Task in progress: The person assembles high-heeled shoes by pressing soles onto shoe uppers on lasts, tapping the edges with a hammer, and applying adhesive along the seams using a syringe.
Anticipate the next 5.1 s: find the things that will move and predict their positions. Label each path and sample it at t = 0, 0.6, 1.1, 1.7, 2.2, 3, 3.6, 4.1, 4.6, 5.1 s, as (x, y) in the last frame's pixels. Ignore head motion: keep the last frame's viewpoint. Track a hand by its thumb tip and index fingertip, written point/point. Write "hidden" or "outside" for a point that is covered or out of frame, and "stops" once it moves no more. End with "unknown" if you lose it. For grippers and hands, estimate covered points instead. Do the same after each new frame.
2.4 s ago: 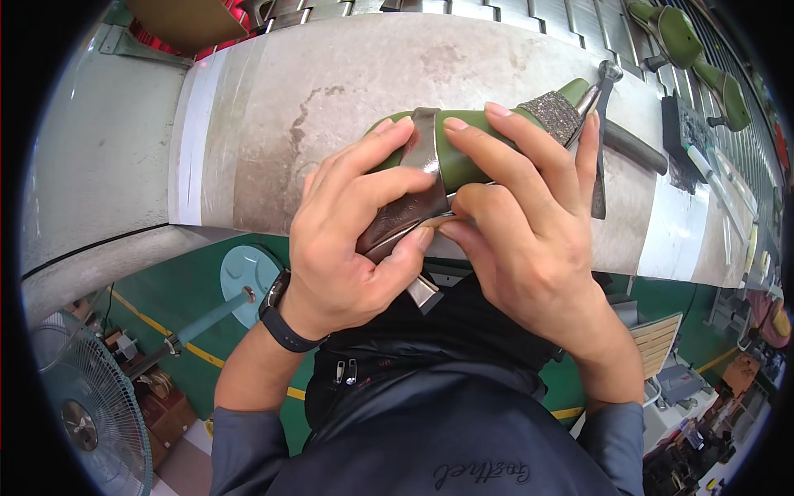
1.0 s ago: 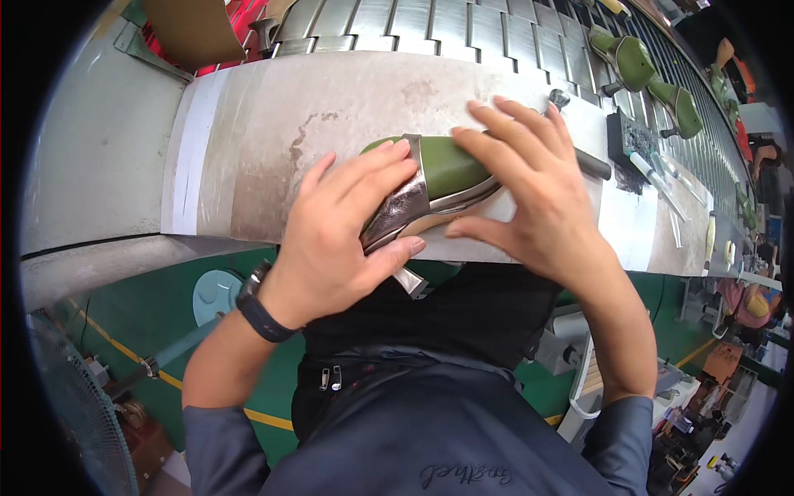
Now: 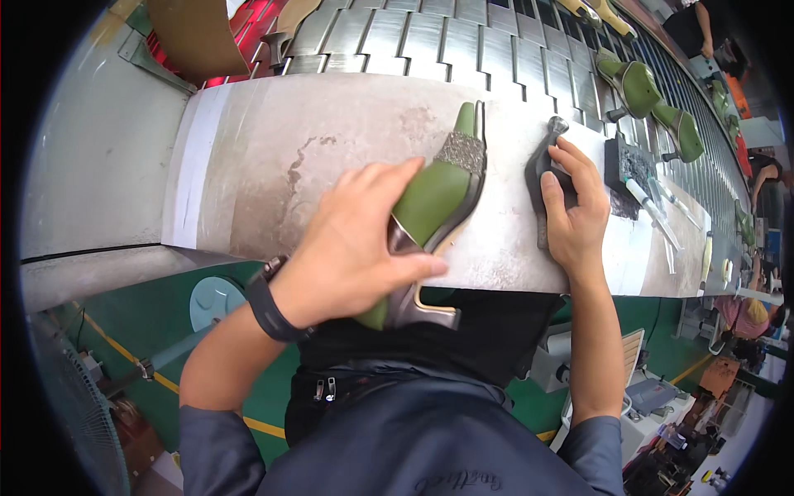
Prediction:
green last with metallic high-heeled sandal: (428, 217) (475, 217) (472, 214) (431, 214) (473, 218) (459, 221) (459, 214) (466, 209) (469, 205) (475, 206)
cobbler's hammer: (543, 176) (543, 176) (543, 176) (543, 176) (543, 176) (543, 176) (559, 237) (585, 176) (577, 175) (563, 197)
left hand: (425, 259)/(419, 158) (448, 292)/(460, 183) (449, 273)/(453, 178) (439, 236)/(419, 179) (455, 283)/(453, 184) (452, 255)/(446, 176) (471, 239)/(479, 121) (467, 242)/(477, 121) (463, 248)/(473, 123) (466, 245)/(470, 126)
right hand: (547, 170)/(555, 144) (552, 176)/(555, 150) (551, 176)/(556, 149) (546, 174)/(552, 151) (545, 173)/(554, 150) (549, 173)/(555, 149) (533, 215)/(541, 181) (543, 187)/(524, 164) (537, 197)/(524, 168) (524, 223)/(515, 182)

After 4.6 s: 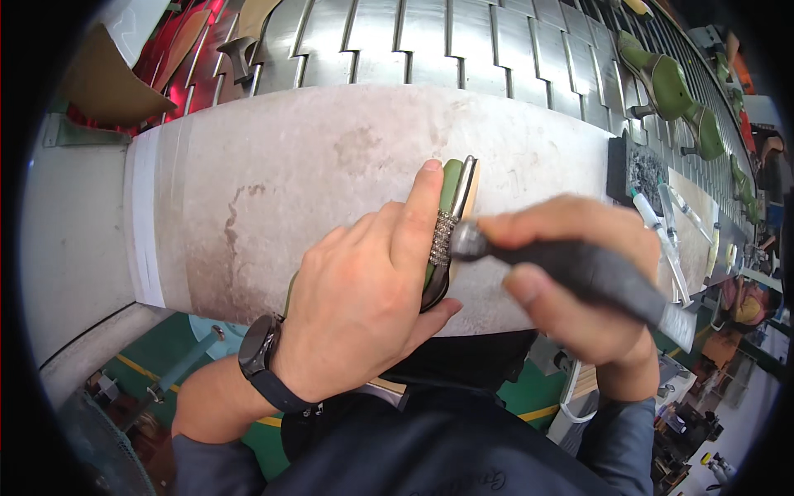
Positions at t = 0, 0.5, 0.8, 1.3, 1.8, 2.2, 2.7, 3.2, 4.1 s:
green last with metallic high-heeled sandal: (437, 260) (444, 262) (441, 262) (408, 266) (411, 266) (416, 267) (398, 267) (402, 273) (370, 424)
cobbler's hammer: (577, 270) (547, 321) (505, 374) (444, 389) (426, 389) (424, 402) (431, 392) (401, 422) hidden
left hand: (435, 301)/(436, 154) (438, 298)/(432, 158) (437, 298)/(429, 154) (419, 272)/(404, 186) (405, 300)/(402, 207) (407, 297)/(400, 205) (397, 280)/(390, 213) (413, 298)/(395, 218) (451, 418)/(455, 374)
right hand: (519, 276)/(504, 227) (497, 313)/(489, 258) (470, 339)/(464, 298) (427, 357)/(446, 330) (418, 366)/(431, 340) (411, 387)/(406, 351) (415, 375)/(418, 344) (399, 374)/(394, 347) outside

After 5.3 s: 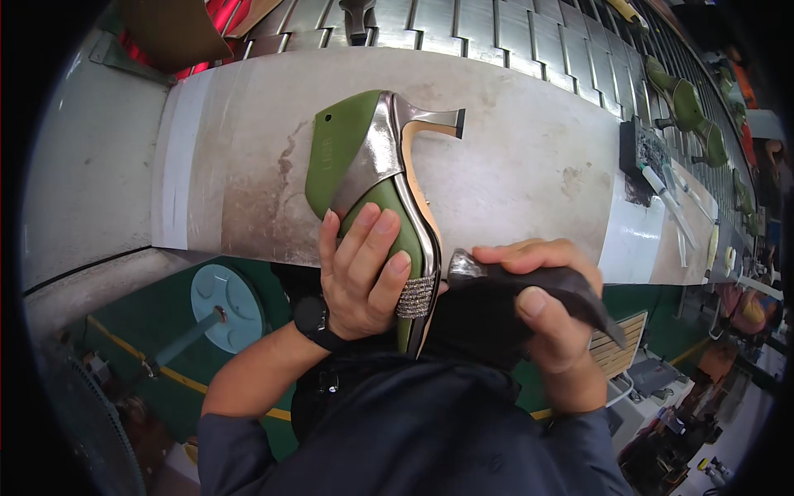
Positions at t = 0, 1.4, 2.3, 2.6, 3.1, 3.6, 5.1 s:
green last with metallic high-heeled sandal: (378, 198) (380, 197) (382, 206) (374, 206) (359, 199) (350, 203) (362, 269)
cobbler's hammer: (540, 285) (548, 307) (511, 174) (498, 125) (495, 167) (487, 155) (478, 195)
glue syringe with green tip: (664, 198) (664, 198) (664, 198) (664, 198) (664, 198) (664, 198) (431, 364)
left hand: (430, 273)/(406, 248) (418, 280)/(415, 265) (427, 303)/(417, 280) (426, 298)/(407, 276) (396, 287)/(400, 265) (399, 288)/(384, 271) (397, 337)/(392, 354)
right hand: (520, 289)/(512, 250) (493, 317)/(489, 272) (453, 170)/(441, 156) (428, 128)/(429, 130) (458, 155)/(445, 144) (404, 158)/(401, 143) (424, 458)/(416, 391)

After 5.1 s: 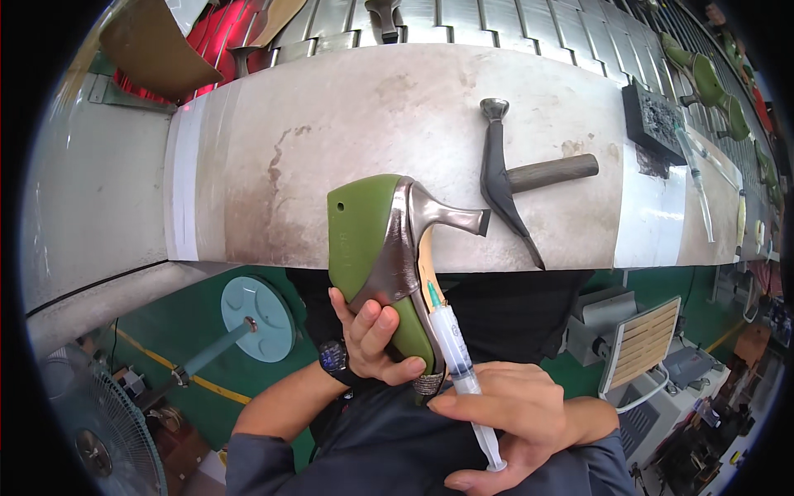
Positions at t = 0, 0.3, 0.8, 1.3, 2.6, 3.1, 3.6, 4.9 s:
green last with metallic high-heeled sandal: (387, 273) (390, 272) (392, 272) (395, 271) (415, 279) (412, 291) (247, 213) (125, 194)
glue syringe with green tip: (462, 370) (457, 361) (455, 369) (476, 390) (686, 177) stops
tan sole with heel: (385, 17) (385, 17) (385, 17) (385, 17) (385, 17) (385, 17) (385, 17) (459, 2)
right hand: (455, 471)/(445, 400) (449, 464)/(441, 396) (443, 466)/(435, 407) (475, 492)/(467, 420) (483, 382)/(454, 300) (478, 401)/(451, 314) (387, 395)/(382, 342) (482, 38)/(477, 16)

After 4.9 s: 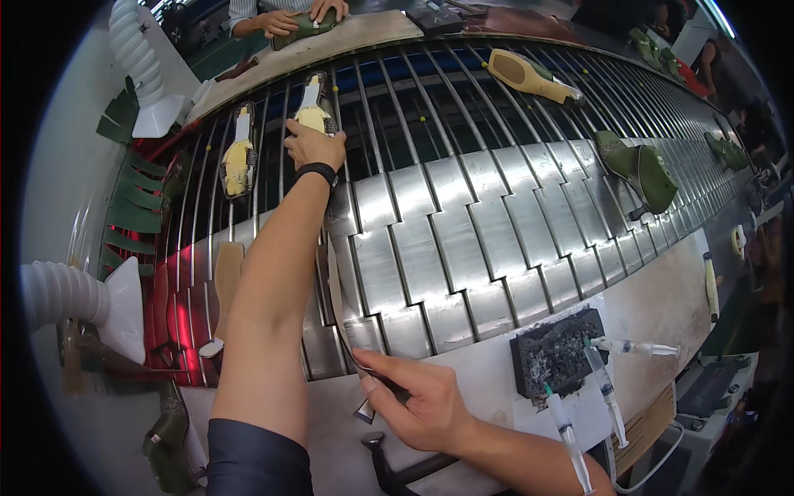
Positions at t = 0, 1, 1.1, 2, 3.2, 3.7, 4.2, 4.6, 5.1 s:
tan sole with heel: (345, 329) (342, 473) (341, 472) outside outside hidden hidden hidden hidden
green last with soleless sandal upper: (314, 109) hidden hidden outside outside hidden hidden hidden hidden
left hand: (342, 135)/(286, 119) outside outside (171, 444)/(183, 430) outside/(174, 493) outside unknown
right hand: (369, 378)/(362, 346) (384, 469)/(372, 450) (390, 469)/(380, 449) outside outside outside outside stops

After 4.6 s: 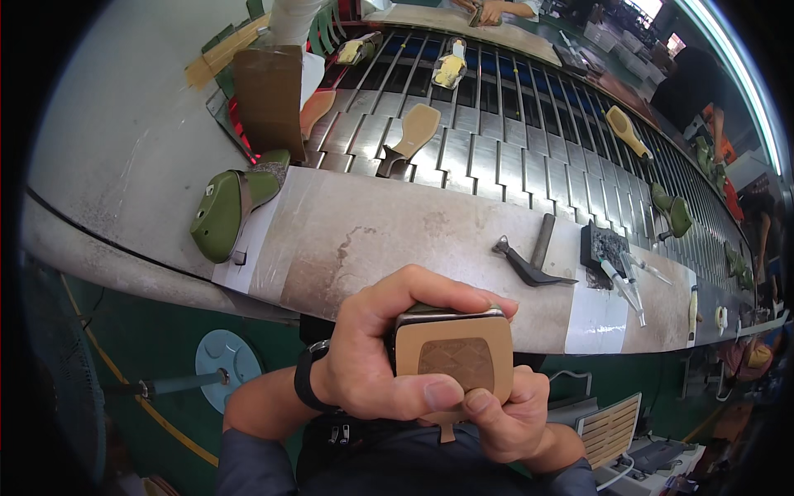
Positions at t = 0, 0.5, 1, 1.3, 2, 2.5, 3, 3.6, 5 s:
tan sole with heel: (455, 370) (465, 368) (485, 332) (500, 306) (422, 380) (367, 386) (316, 341) (316, 337) (372, 312)
green last with soleless sandal upper: (444, 315) (433, 320) (435, 309) (447, 300) (416, 335) (372, 335) (344, 307) (341, 304) (359, 286)
left hand: (446, 401)/(473, 294) (456, 368)/(491, 297) (436, 227)/(507, 223) (463, 230)/(499, 190) (387, 345)/(410, 310) (369, 336)/(343, 309) (282, 253)/(278, 257) (272, 253)/(268, 254) (305, 221)/(386, 243)
right hand: (462, 390)/(434, 390) (474, 381)/(442, 383) (510, 331)/(467, 325) (525, 294)/(481, 295) (418, 396)/(421, 406) (355, 412)/(369, 401) (357, 369)/(371, 365) (351, 351)/(369, 353) (391, 323)/(374, 283)

